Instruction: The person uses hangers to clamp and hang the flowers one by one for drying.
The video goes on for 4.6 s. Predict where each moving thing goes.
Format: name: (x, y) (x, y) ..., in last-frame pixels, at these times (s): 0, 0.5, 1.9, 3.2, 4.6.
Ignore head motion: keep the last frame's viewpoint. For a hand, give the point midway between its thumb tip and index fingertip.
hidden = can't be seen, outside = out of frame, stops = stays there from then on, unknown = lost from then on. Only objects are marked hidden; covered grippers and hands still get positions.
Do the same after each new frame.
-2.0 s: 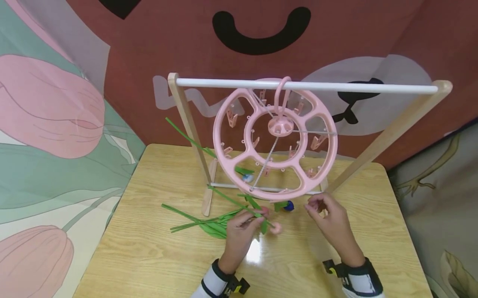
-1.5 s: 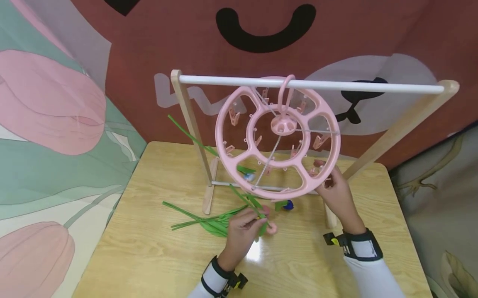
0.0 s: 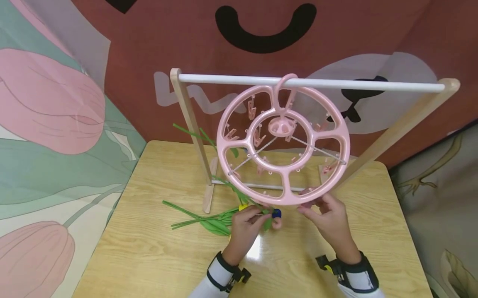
pale pink tulip: (255, 209) (251, 203) (255, 198) stops
white tulip: (224, 217) (224, 217) (224, 217) (229, 216) (245, 218)
left hand: (273, 214) (280, 210) (257, 212) (204, 219) (228, 218)
right hand: (303, 201) (293, 207) (292, 208) (252, 216) (270, 227)

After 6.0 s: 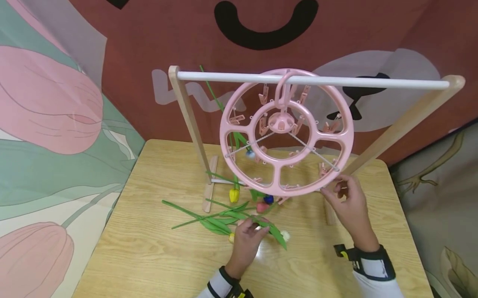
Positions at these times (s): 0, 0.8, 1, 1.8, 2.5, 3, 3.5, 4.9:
white tulip: (252, 219) (265, 232) (265, 228) (273, 216) (274, 215) (274, 215) (275, 214) (293, 206)
left hand: (271, 227) (283, 238) (283, 237) (279, 219) (281, 212) (281, 210) (281, 211) (212, 217)
right hand: (328, 184) (324, 176) (322, 185) (292, 211) (285, 209) (285, 209) (283, 209) (273, 219)

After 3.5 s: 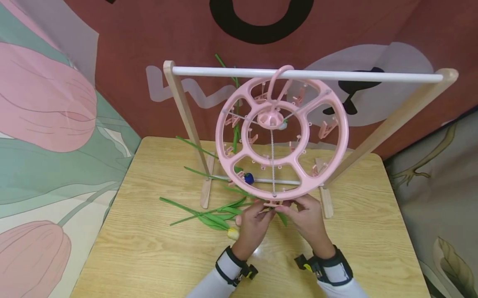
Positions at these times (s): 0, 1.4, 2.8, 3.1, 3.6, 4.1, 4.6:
white tulip: (272, 209) (291, 201) stops
deep pink tulip: (226, 208) (226, 208) (228, 209) (230, 211) (237, 215) (245, 209) (247, 208)
left hand: (278, 206) (209, 213) (194, 216) (198, 214) (207, 213) (247, 219) (259, 210)
right hand: (280, 204) (271, 214) (247, 205) (248, 208) (259, 218) (266, 216) (266, 218)

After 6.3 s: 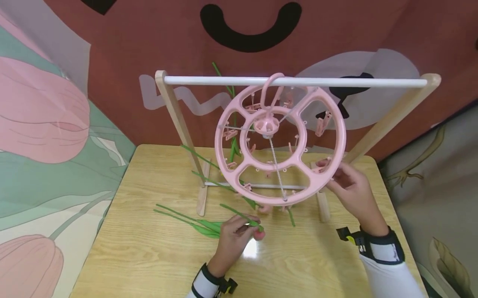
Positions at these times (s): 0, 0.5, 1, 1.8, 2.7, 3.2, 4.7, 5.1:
round pink clip hanger: (279, 141) (272, 143) (266, 143) (264, 143) (273, 140) (280, 141) stops
deep pink tulip: (247, 220) (250, 220) (255, 220) (260, 211) (299, 206) stops
left hand: (261, 225) (263, 226) (270, 223) (277, 208) (266, 216) (229, 214) (190, 221) (188, 221)
right hand: (324, 172) (312, 192) (296, 205) (280, 209) (288, 195) (286, 215) (239, 216) (237, 216)

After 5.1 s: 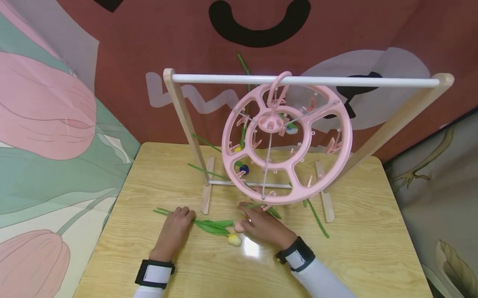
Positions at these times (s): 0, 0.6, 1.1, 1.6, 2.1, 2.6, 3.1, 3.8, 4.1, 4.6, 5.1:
round pink clip hanger: (285, 141) (285, 141) (285, 141) (285, 141) (285, 141) (285, 141) (285, 141) (286, 140) (286, 143) (274, 145) (264, 146)
pale pink tulip: (214, 222) (219, 217) (228, 220) (235, 215) (240, 211) (242, 210) (240, 215) (249, 225) (253, 229) (252, 235) (257, 233)
left hand: (192, 219) (201, 218) (209, 217) (231, 222) (245, 213) (252, 213) (254, 219) (268, 228) (270, 230) (270, 233) (276, 232)
right hand: (241, 214) (236, 218) (249, 226) (259, 226) (261, 227) (273, 225) (333, 192) (330, 139) (331, 150) (323, 178) (300, 204)

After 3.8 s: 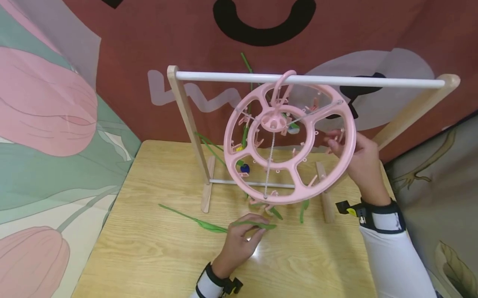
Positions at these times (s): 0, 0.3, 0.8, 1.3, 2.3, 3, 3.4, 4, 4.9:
round pink clip hanger: (288, 140) (288, 143) (276, 145) (265, 146) (267, 141) (272, 140) (279, 142) (283, 142) (283, 142)
pale pink tulip: (252, 224) (256, 228) (256, 237) (262, 233) (264, 211) (255, 204) (248, 211) stops
left hand: (269, 228) (271, 230) (271, 232) (277, 232) (277, 209) (271, 210) (250, 216) (204, 214) (189, 222)
right hand: (332, 139) (333, 150) (325, 178) (302, 204) (280, 208) (288, 199) (298, 192) (308, 213) (251, 215)

